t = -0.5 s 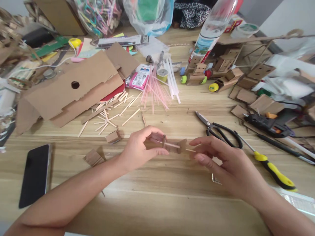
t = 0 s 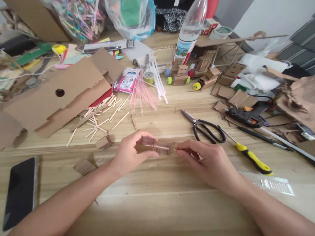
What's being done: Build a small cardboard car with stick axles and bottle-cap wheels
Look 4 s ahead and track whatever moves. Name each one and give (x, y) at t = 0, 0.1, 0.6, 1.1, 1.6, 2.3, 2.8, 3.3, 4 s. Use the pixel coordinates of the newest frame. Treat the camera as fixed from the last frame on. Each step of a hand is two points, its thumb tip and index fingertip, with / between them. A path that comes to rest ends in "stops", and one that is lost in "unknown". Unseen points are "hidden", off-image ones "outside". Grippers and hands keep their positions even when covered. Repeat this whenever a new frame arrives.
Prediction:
small cardboard axle bracket with pink straw: (163, 147) (162, 145) (153, 137) stops
thin wooden skewer: (166, 149) (165, 147) (185, 124) (151, 167) (164, 173) (179, 180) hidden hidden hidden
thicker short wooden stick: (121, 121) (121, 121) (121, 121) (121, 121) (121, 121) (121, 121) (129, 123) (141, 127) (139, 147)
left hand: (160, 152)/(154, 142) (159, 151)/(153, 140) (151, 143)/(147, 133) (159, 163)/(168, 166) (158, 167)/(169, 163) (172, 179)/(164, 172) (154, 154)/(152, 150) (138, 134)/(146, 138) (152, 149)/(148, 142)
right hand: (181, 147)/(177, 155) (181, 147)/(177, 154) (199, 129)/(202, 137) (168, 166)/(173, 177) (183, 147)/(180, 154) (129, 115)/(129, 117) (127, 108)/(127, 111) (144, 141)/(146, 137) (254, 124)/(243, 125)

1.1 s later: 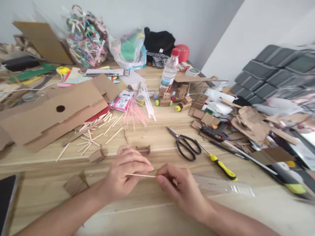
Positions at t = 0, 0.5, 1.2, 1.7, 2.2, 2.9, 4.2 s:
thin wooden skewer: (141, 175) (152, 182) (166, 190) hidden hidden hidden hidden
thicker short wooden stick: (114, 136) (114, 136) (114, 136) (123, 138) (133, 140) (131, 159) (125, 157)
left hand: (147, 170)/(154, 172) (146, 172)/(155, 171) (160, 189)/(152, 184) (144, 163)/(142, 161) (132, 144)/(138, 149) (142, 155)/(139, 152) (133, 160)/(133, 152)
right hand: (155, 173)/(159, 185) (167, 157)/(166, 165) (123, 130)/(123, 132) (122, 124)/(121, 126) (136, 151)/(137, 148) (218, 139)/(212, 140) (164, 205)/(167, 219)

